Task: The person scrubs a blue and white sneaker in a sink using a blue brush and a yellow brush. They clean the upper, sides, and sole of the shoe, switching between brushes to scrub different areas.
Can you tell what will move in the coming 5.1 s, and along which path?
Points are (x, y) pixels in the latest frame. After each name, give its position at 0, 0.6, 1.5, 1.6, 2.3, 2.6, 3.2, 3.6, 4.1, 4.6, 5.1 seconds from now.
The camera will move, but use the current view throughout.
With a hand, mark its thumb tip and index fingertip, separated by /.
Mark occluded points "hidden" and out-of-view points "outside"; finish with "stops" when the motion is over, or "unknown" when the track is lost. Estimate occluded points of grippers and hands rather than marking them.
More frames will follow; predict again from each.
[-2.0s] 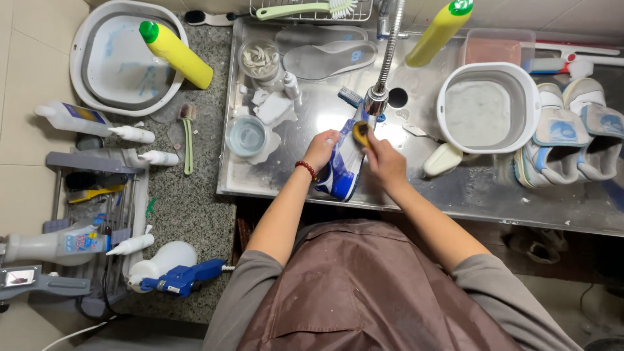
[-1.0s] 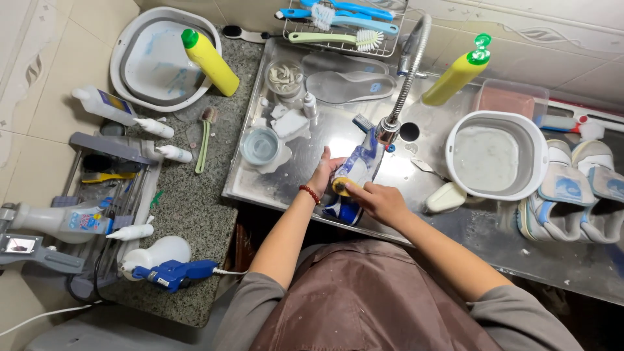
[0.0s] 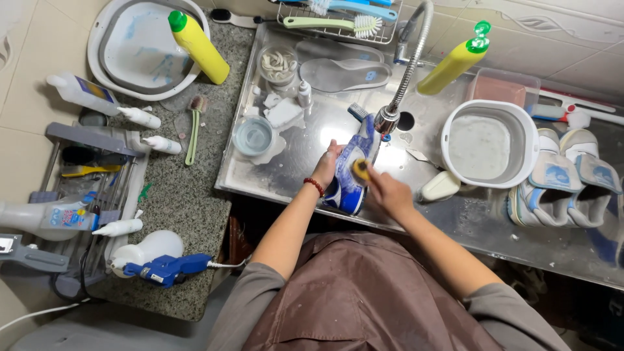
blue and white sneaker: (355, 166) (358, 167) (363, 172) (363, 173) (384, 169) (383, 170) (381, 176) (384, 172) (380, 164) (371, 166) (366, 169)
yellow scrub brush: (363, 171) (359, 164) (372, 142) (371, 158) (410, 171) (419, 174) (430, 168) (435, 166) (424, 154) (383, 176) (375, 162)
left hand: (333, 140)/(354, 148) (341, 142)/(351, 143) (358, 151)/(360, 141) (358, 154)/(364, 141) (392, 169)/(398, 156) (393, 188)/(394, 180) (392, 202)/(397, 192) (383, 190)/(391, 183) (375, 175)/(384, 165) (366, 167)/(374, 156) (360, 142)/(365, 154)
right hand: (367, 181)/(368, 164) (366, 178)/(369, 158) (375, 159)/(379, 139) (375, 170)/(378, 150) (410, 177)/(423, 166) (415, 186)/(428, 174) (423, 178)/(434, 172) (430, 174)/(439, 168) (416, 170)/(429, 157) (388, 189)/(398, 170) (376, 179)/(385, 160)

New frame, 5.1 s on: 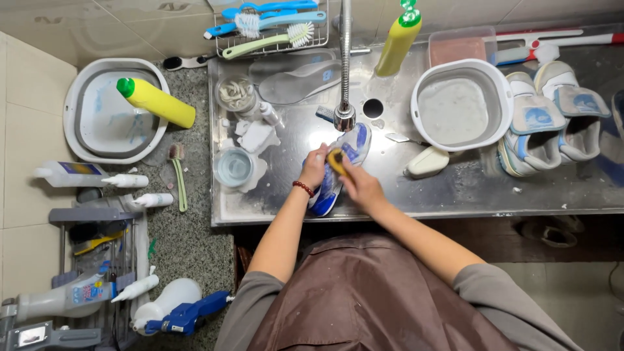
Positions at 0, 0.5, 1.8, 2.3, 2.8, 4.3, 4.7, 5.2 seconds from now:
blue and white sneaker: (339, 169) (335, 171) (334, 175) (331, 170) (326, 171) (320, 174) (330, 166) (332, 170)
yellow scrub brush: (338, 162) (334, 154) (339, 161) (320, 196) (331, 163) (335, 144) (321, 176) (364, 138)
left hand: (324, 145)/(335, 155) (297, 137)/(336, 145) (300, 136)/(339, 149) (296, 135)/(334, 146) (294, 158)/(310, 152) (303, 180)/(301, 164) (306, 174)/(306, 163) (311, 177)/(310, 168)
right hand: (344, 177)/(347, 157) (338, 176)/(337, 155) (338, 180)/(334, 160) (335, 204)/(321, 191) (336, 180)/(330, 163) (335, 167)/(331, 148) (336, 180)/(330, 160) (363, 160)/(361, 141)

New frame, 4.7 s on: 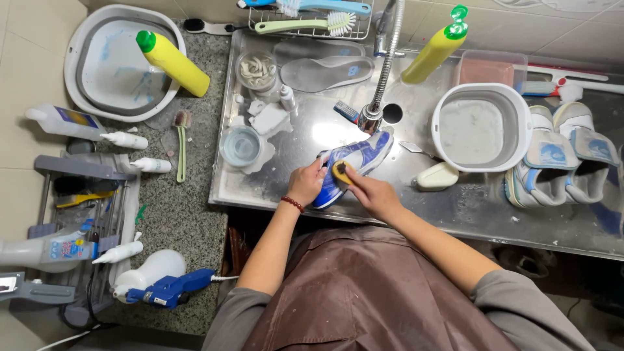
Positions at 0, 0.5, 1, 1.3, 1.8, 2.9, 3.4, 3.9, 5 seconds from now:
blue and white sneaker: (352, 165) (353, 170) (364, 177) (359, 181) (360, 184) (357, 187) (353, 187) (357, 188) (358, 183)
yellow scrub brush: (342, 174) (391, 143) (394, 174) (397, 180) (389, 181) (352, 195) (384, 183) (350, 195) (346, 188)
left hand: (326, 169)/(328, 158) (331, 173)/(331, 163) (348, 198)/(349, 190) (355, 206)/(346, 185) (351, 189)/(337, 179) (340, 177)/(349, 177) (339, 178)/(346, 176) (340, 176)/(350, 176) (337, 169)/(348, 175)
right hand: (356, 180)/(355, 160) (386, 165)/(388, 146) (399, 184)/(400, 167) (396, 193)/(399, 175) (395, 192)/(399, 175) (370, 203)/(363, 188) (387, 194)/(382, 179) (368, 203)/(362, 188) (357, 204)/(354, 188)

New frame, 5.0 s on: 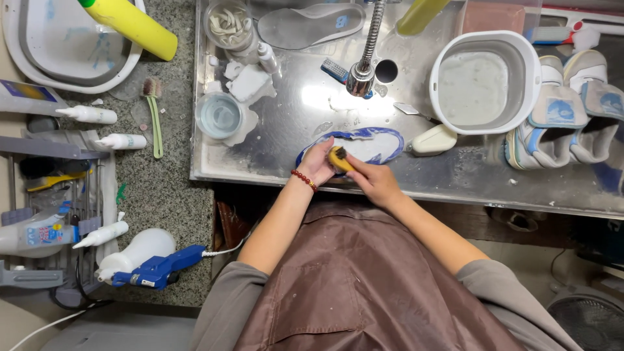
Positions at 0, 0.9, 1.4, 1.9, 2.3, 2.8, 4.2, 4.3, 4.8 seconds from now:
blue and white sneaker: (353, 151) (358, 150) (361, 149) (356, 143) (362, 145) (350, 137) stops
yellow scrub brush: (340, 160) (339, 156) (352, 148) (373, 157) (405, 159) (379, 147) (357, 148) (355, 154) (339, 135)
left hand: (330, 137)/(342, 143) (309, 128)/(354, 134) (314, 129)/(356, 132) (342, 151)/(352, 134) (363, 143)/(361, 135) (348, 129)/(349, 134) (335, 140)/(340, 138) (332, 139)/(338, 136) (341, 147)/(344, 135)
right hand: (351, 177)/(348, 159) (350, 169)/(349, 149) (355, 169)/(358, 151) (375, 171)/(379, 152) (407, 174)/(409, 159) (383, 163)/(387, 148) (355, 163)/(363, 149) (355, 165)/(365, 148) (343, 149)/(351, 132)

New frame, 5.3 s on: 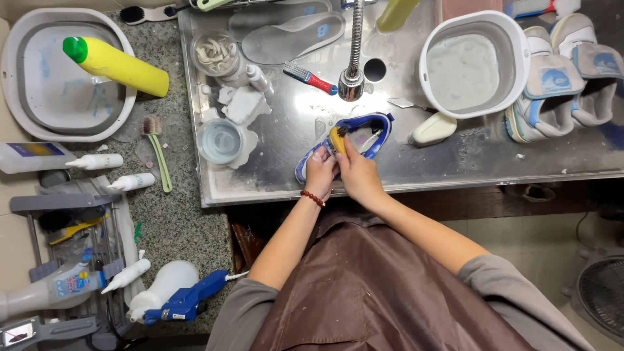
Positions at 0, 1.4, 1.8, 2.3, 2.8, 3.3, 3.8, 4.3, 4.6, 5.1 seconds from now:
blue and white sneaker: (344, 146) (343, 151) (354, 147) (346, 162) (353, 163) (352, 163) (353, 163) (357, 165) (363, 169) (365, 165)
yellow scrub brush: (338, 140) (375, 162) (427, 152) (390, 143) (352, 172) (357, 158) (380, 147) (380, 139) (392, 145) (390, 152)
left hand: (337, 153)/(339, 145) (345, 151)/(339, 130) (366, 163)/(369, 153) (356, 132)/(363, 141) (339, 109)/(366, 141) (334, 109)/(364, 140) (340, 114)/(363, 140) (368, 152)/(371, 147) (372, 156)/(372, 147) (390, 120)/(386, 147)
right hand: (342, 156)/(347, 138) (382, 174)/(377, 159) (423, 170)/(428, 154) (388, 161)/(389, 138) (362, 184)/(356, 167) (371, 168)/(369, 154) (380, 167)/(378, 151) (388, 153)/(386, 135) (398, 160)/(395, 142) (403, 166)/(405, 144)

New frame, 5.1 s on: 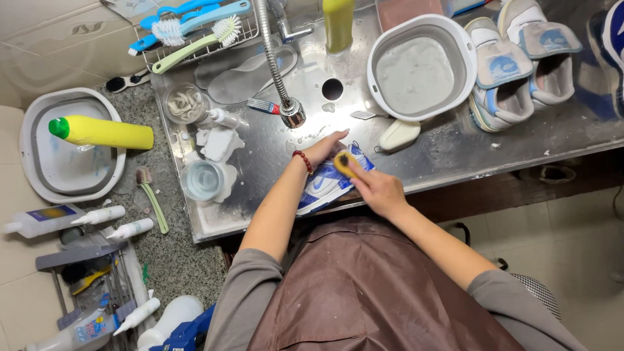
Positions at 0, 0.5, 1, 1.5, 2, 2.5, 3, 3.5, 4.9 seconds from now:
blue and white sneaker: (332, 179) (319, 164) (313, 140) (308, 141) (302, 148) (301, 147) (306, 156) (296, 159) (315, 162)
yellow scrub brush: (345, 164) (338, 139) (320, 141) (321, 161) (320, 149) (320, 143) (329, 146) (321, 153) (340, 163)
left hand: (347, 133)/(351, 158) (303, 143)/(332, 143) (273, 145)/(305, 126) (281, 151)/(303, 140) (287, 162)/(302, 142) (287, 163)/(302, 146) (291, 169)/(306, 153) (272, 171)/(289, 154) (319, 175)/(327, 174)
right hand: (360, 175)/(359, 154) (351, 157)/(350, 133) (324, 169)/(320, 150) (325, 177)/(322, 154) (331, 164)/(334, 139) (331, 166)/(335, 144) (339, 166)/(344, 140) (332, 173)/(333, 150) (344, 188)/(341, 164)

